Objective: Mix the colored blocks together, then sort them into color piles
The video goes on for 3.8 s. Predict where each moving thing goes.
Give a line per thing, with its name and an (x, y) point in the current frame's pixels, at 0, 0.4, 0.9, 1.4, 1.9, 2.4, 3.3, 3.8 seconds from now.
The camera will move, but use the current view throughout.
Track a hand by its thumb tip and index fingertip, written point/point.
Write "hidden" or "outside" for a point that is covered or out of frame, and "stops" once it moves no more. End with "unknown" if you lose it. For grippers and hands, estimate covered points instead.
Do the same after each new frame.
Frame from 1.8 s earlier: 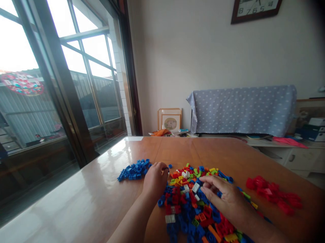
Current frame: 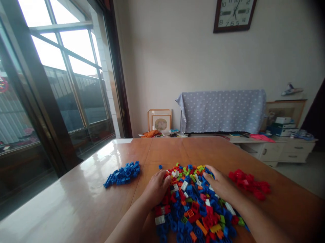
left hand: (171, 176)/(171, 175) (185, 193)/(184, 184) (183, 199)/(183, 190) (182, 199)/(182, 191) (177, 187)/(177, 180) (174, 183)/(178, 178) (148, 172)/(151, 168) (152, 183)/(156, 180)
right hand: (205, 173)/(204, 166) (196, 183)/(191, 177) (199, 174)/(195, 172) (186, 167)/(186, 164) (185, 167)/(182, 164) (179, 177)/(179, 173) (163, 168)/(164, 167) (178, 173)/(180, 176)

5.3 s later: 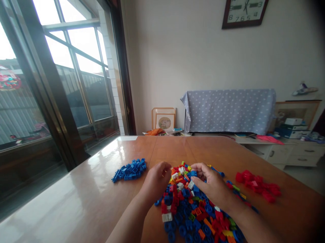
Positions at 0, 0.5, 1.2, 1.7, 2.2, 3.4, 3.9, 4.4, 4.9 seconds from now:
small blue block: hidden (183, 180) (138, 164) (141, 164) hidden hidden hidden hidden hidden
left hand: (170, 171)/(172, 171) (185, 185)/(184, 180) (141, 167)/(142, 163) (145, 164)/(145, 160) (187, 201)/(189, 192) (139, 161)/(137, 162) (141, 162)/(139, 161) (165, 175)/(165, 175) (169, 175)/(169, 177)
right hand: (193, 177)/(191, 170) (187, 186)/(182, 179) (193, 177)/(190, 176) (194, 175)/(191, 176) (195, 175)/(191, 177) (195, 175)/(192, 176) (195, 174)/(192, 176) (189, 187)/(184, 184) (176, 209)/(173, 205)

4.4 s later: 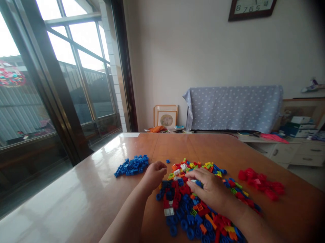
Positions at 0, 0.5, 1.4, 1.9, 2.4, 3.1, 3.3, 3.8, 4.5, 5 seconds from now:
small red block: hidden hidden (192, 169) (263, 164) hidden hidden hidden hidden hidden hidden
left hand: (167, 171)/(167, 170) (171, 171)/(171, 172) (175, 174)/(175, 176) (176, 170)/(174, 174) (176, 170)/(173, 174) (187, 179)/(187, 172) (194, 190)/(193, 174) (194, 193)/(194, 182) (181, 186)/(182, 183) (176, 183)/(182, 176)
right hand: (191, 183)/(186, 180) (178, 204)/(175, 200) (195, 173)/(191, 167) (260, 159)/(261, 159) unknown

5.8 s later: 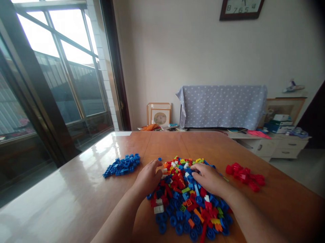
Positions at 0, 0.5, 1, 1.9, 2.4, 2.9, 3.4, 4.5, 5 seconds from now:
left hand: (159, 171)/(163, 166) (162, 173)/(165, 170) (162, 172)/(166, 169) (158, 172)/(162, 170) (179, 186)/(177, 171) (177, 185)/(176, 172) (160, 168)/(163, 165) (163, 176)/(166, 176) (165, 170)/(166, 172)
right hand: (194, 174)/(191, 174) (199, 165)/(195, 162) (203, 160)/(201, 160) (204, 161)/(201, 161) (210, 167)/(208, 169) (216, 166)/(216, 170) (210, 172)/(209, 174) (199, 167)/(198, 166) unknown

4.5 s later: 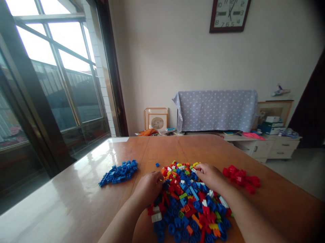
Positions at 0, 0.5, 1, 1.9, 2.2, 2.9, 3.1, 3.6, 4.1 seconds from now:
small white block: hidden hidden hidden (175, 179) (176, 178) (154, 154) (155, 153) (162, 157) (159, 155)
left hand: (161, 182)/(163, 182) (162, 176)/(163, 178) (164, 174)/(164, 176) (181, 185)/(181, 180) (179, 186)/(180, 180) (158, 154)/(154, 154) (158, 152)/(155, 153) (166, 156)/(163, 157) (162, 156)/(160, 156)

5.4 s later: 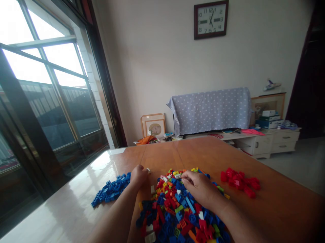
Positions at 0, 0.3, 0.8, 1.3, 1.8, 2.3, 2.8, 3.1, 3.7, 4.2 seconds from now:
white rectangular block: (153, 189) (153, 189) (153, 189) (148, 182) (144, 175) (146, 171) stops
left hand: (146, 170)/(144, 170) (144, 172)/(144, 171) (146, 176)/(146, 176) (155, 193)/(153, 190) (144, 178)/(144, 176) (146, 176)/(147, 168) (151, 172)/(148, 168) (152, 172)/(149, 167) (167, 172)/(167, 170) (175, 177)/(177, 177)
right hand: (185, 180)/(182, 182) (185, 180)/(182, 183) (185, 181)/(182, 183) (184, 181)/(181, 182) (184, 181)/(182, 182) (185, 180)/(182, 182) (185, 180)/(182, 183) (185, 180)/(183, 182) (190, 170)/(188, 173) (190, 172)/(188, 175)

